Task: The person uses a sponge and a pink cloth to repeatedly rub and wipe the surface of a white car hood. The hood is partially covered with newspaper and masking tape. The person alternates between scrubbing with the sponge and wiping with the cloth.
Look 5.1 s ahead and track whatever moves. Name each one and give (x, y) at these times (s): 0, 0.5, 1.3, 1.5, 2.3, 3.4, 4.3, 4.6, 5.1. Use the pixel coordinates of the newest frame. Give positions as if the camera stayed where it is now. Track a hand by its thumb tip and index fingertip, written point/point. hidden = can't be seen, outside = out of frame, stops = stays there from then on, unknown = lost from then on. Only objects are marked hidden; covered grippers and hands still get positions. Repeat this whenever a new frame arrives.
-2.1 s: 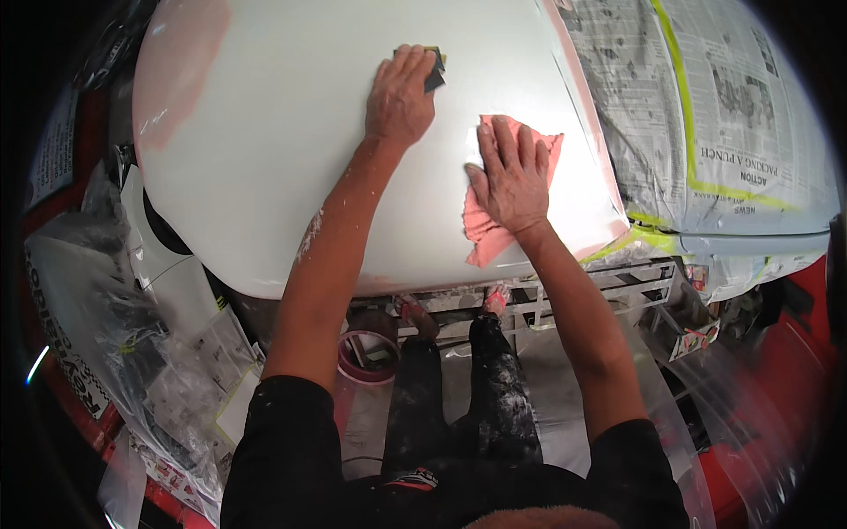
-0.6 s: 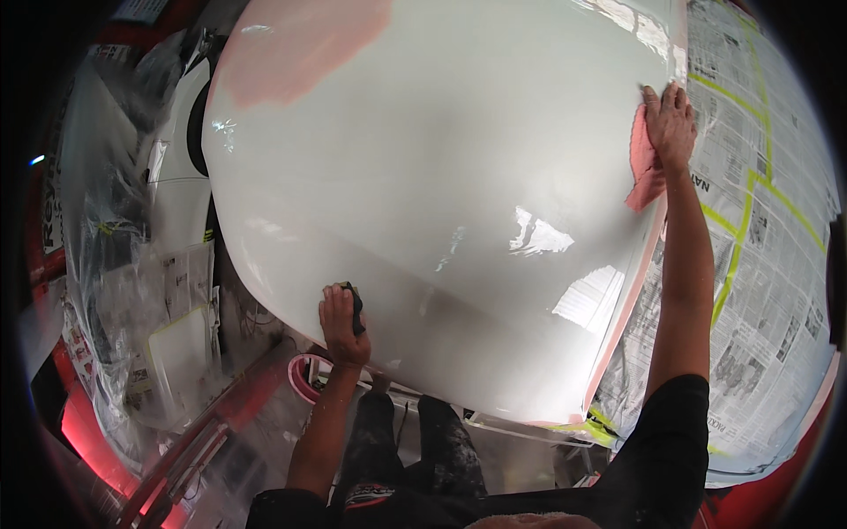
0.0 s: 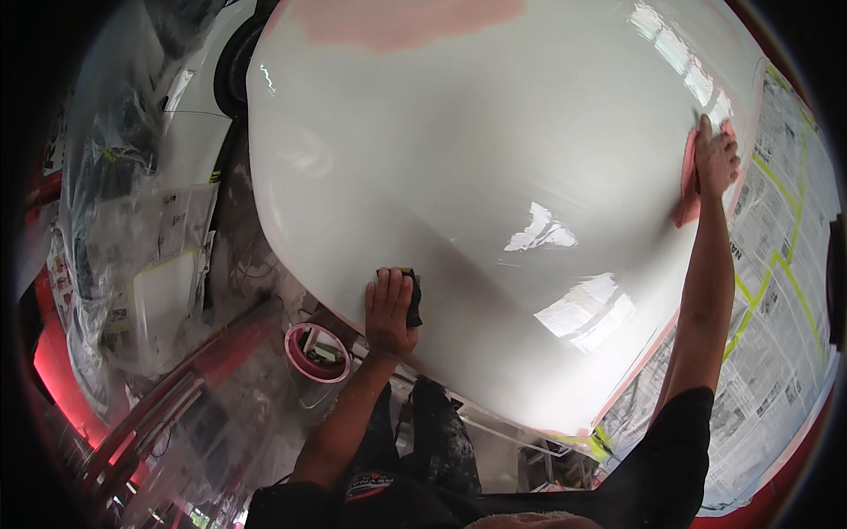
pink cloth: (692, 176) (550, 86) (624, 308) (591, 376) (571, 306) (545, 356) stops
yellow sponge wrapped in dark sandpaper: (406, 296) (414, 299) (405, 286) (402, 284) (389, 262) (587, 381) (618, 360) (699, 240) (728, 165)
left hand: (408, 310)/(405, 277) (418, 318)/(412, 280) (411, 299)/(405, 267) (408, 294)/(404, 265) (395, 273)/(391, 247) (473, 251)/(461, 209) (488, 200)/(470, 154) (483, 209)/(470, 163) (487, 217)/(471, 168)
right hand: (701, 118)/(733, 136) (490, 21)/outside (617, 279)/(664, 277) (587, 359)/(631, 360) (543, 308)/(586, 287) (570, 388)/(605, 378) (612, 367)/(639, 348) (691, 247)/(708, 233) (720, 179)/(721, 163)

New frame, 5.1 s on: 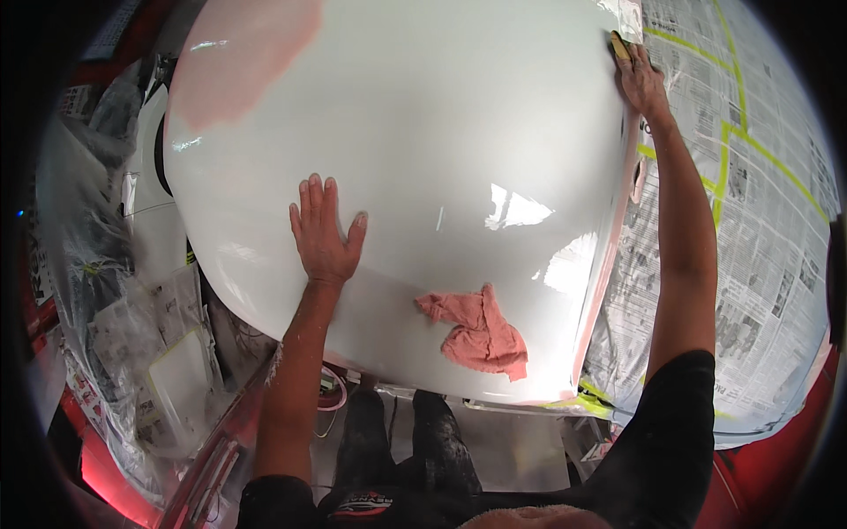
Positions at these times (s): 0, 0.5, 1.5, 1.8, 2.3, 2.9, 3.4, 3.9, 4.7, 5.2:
yellow sponge wrapped in dark sandpaper: (626, 52) (620, 30) (597, 155) (549, 371) (540, 386) (535, 372) (525, 378) (493, 386) (592, 150) (609, 24)
left hand: (362, 220)/(329, 184) (363, 224)/(330, 189) (347, 216)/(318, 182) (347, 214)/(317, 180) (344, 202)/(314, 170) (338, 194)/(310, 164) (336, 191)/(311, 165) (341, 196)/(313, 166) (352, 215)/(323, 180) (356, 226)/(325, 191)
right hand: (623, 70)/(618, 53) (618, 36)/(617, 23) (585, 188)/(592, 156) (536, 376)/(562, 349) (526, 384)/(554, 362) (509, 382)/(549, 371) (506, 378)/(548, 374) (480, 388)/(519, 381) (585, 162)/(609, 141) (603, 33)/(611, 22)

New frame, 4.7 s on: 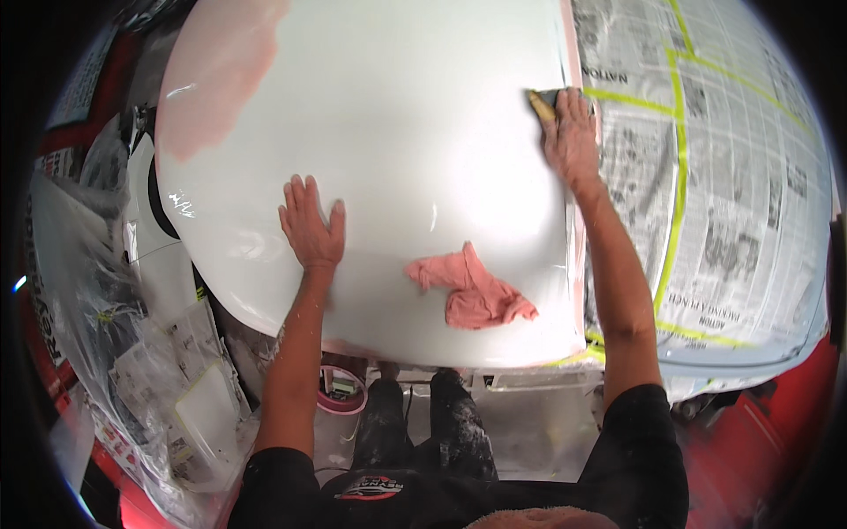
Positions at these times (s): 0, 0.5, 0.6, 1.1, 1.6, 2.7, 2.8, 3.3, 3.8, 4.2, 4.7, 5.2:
yellow sponge wrapped in dark sandpaper: (552, 106) outside outside outside outside outside outside (387, 3) (507, 27) (518, 280) (536, 288) (539, 298)
left hand: (341, 205)/(310, 179) (346, 214)/(313, 188) (346, 216)/(314, 190) (348, 218)/(312, 193) (353, 219)/(316, 193) (357, 210)/(322, 185) (356, 214)/(321, 190) (358, 210)/(321, 183) (356, 211)/(321, 184) (349, 211)/(315, 184) (343, 204)/(311, 178) (340, 198)/(310, 174)
right hand: (547, 117)/(567, 94) outside outside outside (558, 4)/outside (516, 2)/outside outside (397, 14)/outside (510, 53)/(505, 25) (524, 293)/(516, 250) (522, 293)/(535, 258) (531, 305)/(545, 270)

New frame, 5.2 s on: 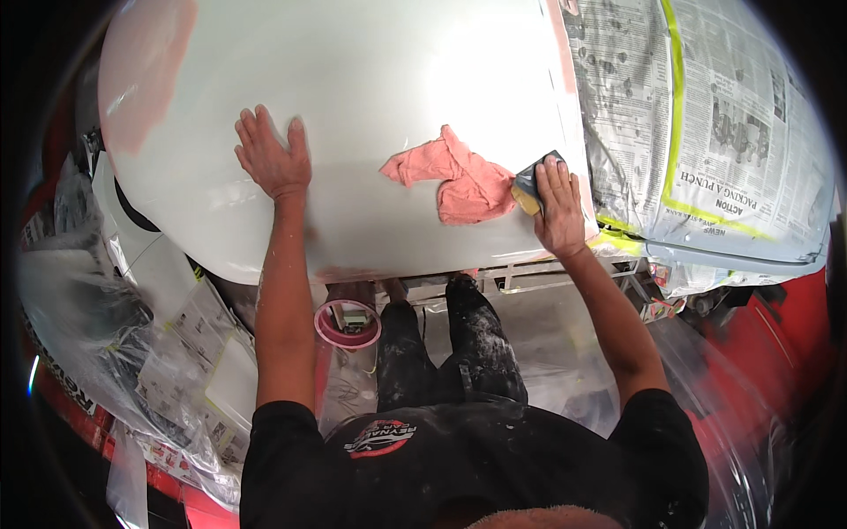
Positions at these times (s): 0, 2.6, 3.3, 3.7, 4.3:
pink cloth: (454, 177) (454, 177) (477, 191) (554, 94) outside
yellow sponge wrapped in dark sandpaper: (537, 183) (567, 188) (552, 186) (545, 191) (565, 203)
left hand: (296, 120)/(259, 108) (343, 113)/(312, 88) (496, 209)/(490, 171) (547, 114)/(554, 76) outside
right hand: (530, 191)/(539, 151) (573, 203)/(586, 182) (542, 199)/(567, 170) (537, 207)/(558, 176) (555, 215)/(583, 182)

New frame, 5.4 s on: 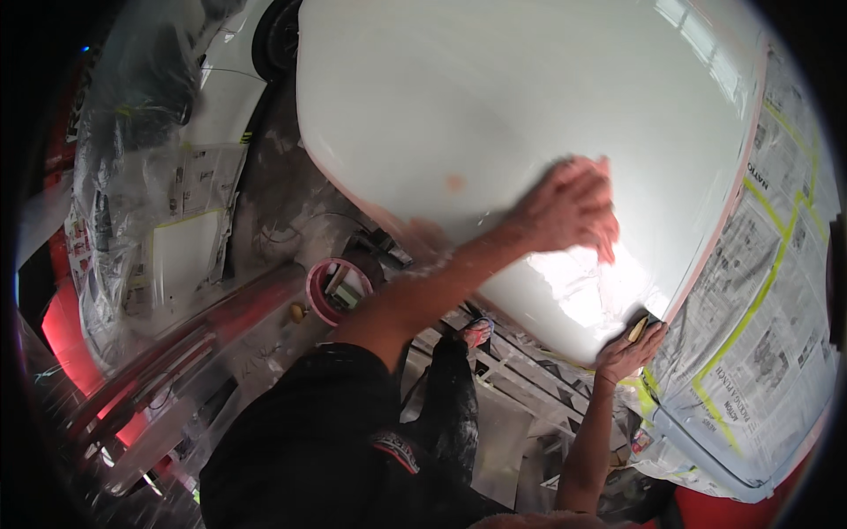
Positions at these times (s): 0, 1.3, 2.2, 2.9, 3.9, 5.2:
pink cloth: (589, 206) (379, 102) (377, 109) (384, 104) stops
yellow sponge wrapped in dark sandpaper: (643, 327) outside (512, 86) (406, 28) (362, 36) (363, 64)
left hand: (593, 226)/(599, 196) (382, 107)/(364, 83) (380, 109)/(359, 86) (386, 106)/(365, 84) stops
right hand: (631, 330)/(662, 323) (485, 15)/outside (515, 95)/(500, 54) (420, 34)/(405, 11) (375, 38)/(359, 20) (371, 62)/(346, 51)

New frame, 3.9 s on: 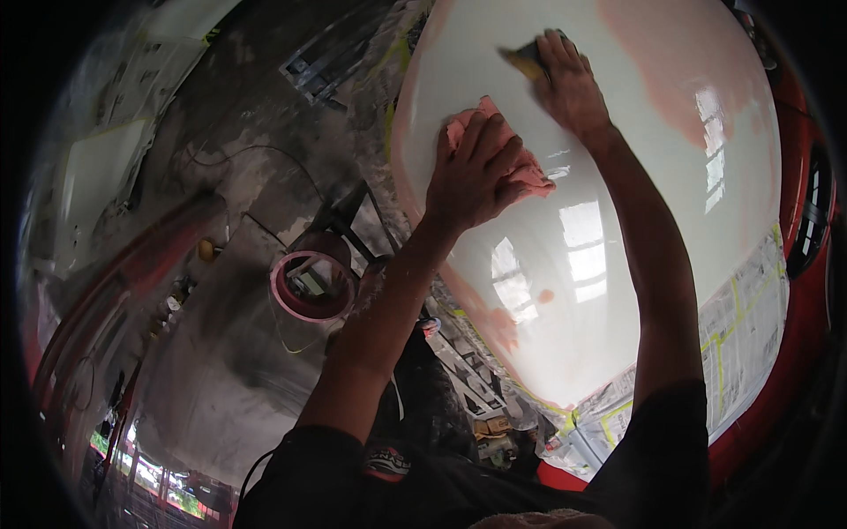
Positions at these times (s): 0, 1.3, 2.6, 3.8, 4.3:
pink cloth: (495, 148) (493, 153) (518, 152) (492, 152) (504, 159)
yellow sponge wrapped in dark sandpaper: (531, 57) (513, 93) (559, 25) (576, 99) (643, 113)
right hand: (543, 73)/(546, 39) (521, 96)/(507, 62) (557, 51)/(566, 21) (581, 134)/(598, 100) (636, 135)/(654, 117)

